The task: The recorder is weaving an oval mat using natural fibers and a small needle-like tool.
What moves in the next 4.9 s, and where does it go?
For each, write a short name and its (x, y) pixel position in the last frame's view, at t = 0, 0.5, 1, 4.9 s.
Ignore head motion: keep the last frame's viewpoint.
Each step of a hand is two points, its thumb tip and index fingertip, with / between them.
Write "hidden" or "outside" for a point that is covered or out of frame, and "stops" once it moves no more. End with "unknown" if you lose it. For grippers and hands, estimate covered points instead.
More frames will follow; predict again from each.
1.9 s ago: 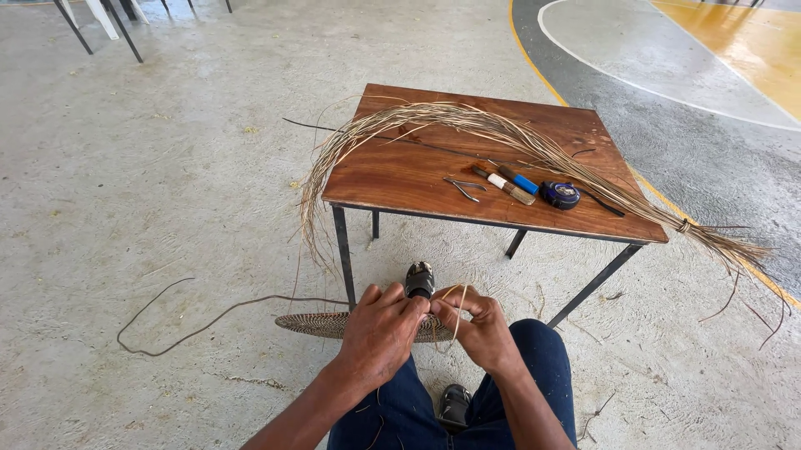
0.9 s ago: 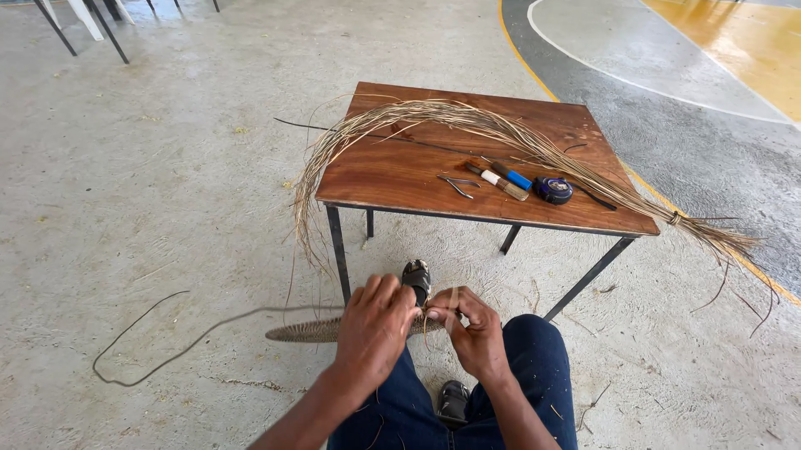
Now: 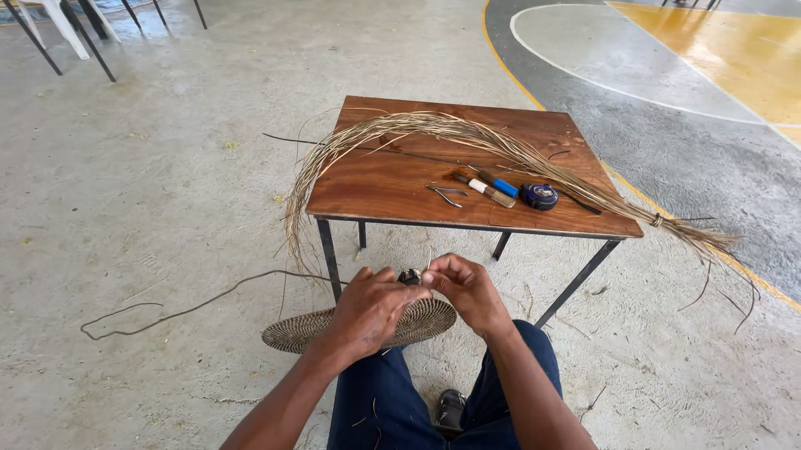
oval woven mat: (359, 328) (353, 321) (354, 319) (421, 171)
left hand: (409, 303)/(428, 293) (407, 289)/(423, 276) (410, 286)/(425, 273) (359, 190)/(359, 205)
right hand: (427, 282)/(425, 280) (417, 293)/(421, 284) (443, 310)/(436, 311) unknown

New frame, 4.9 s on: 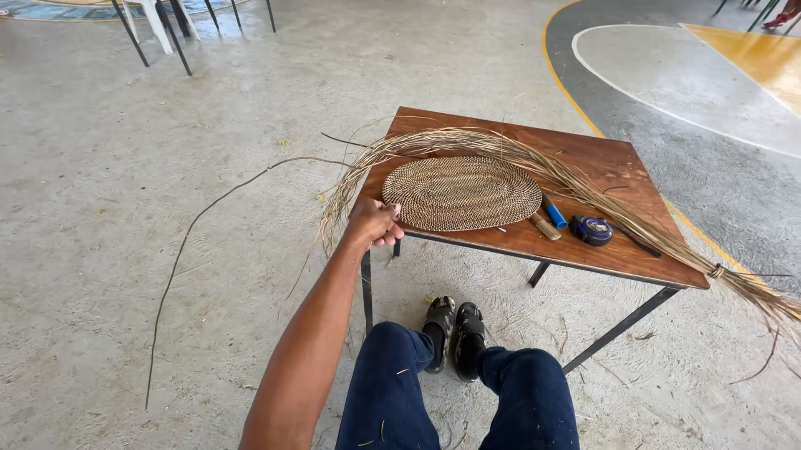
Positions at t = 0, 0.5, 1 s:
left hand: (398, 206)/(396, 220) (393, 206)/(391, 207) (400, 209)/(392, 199)

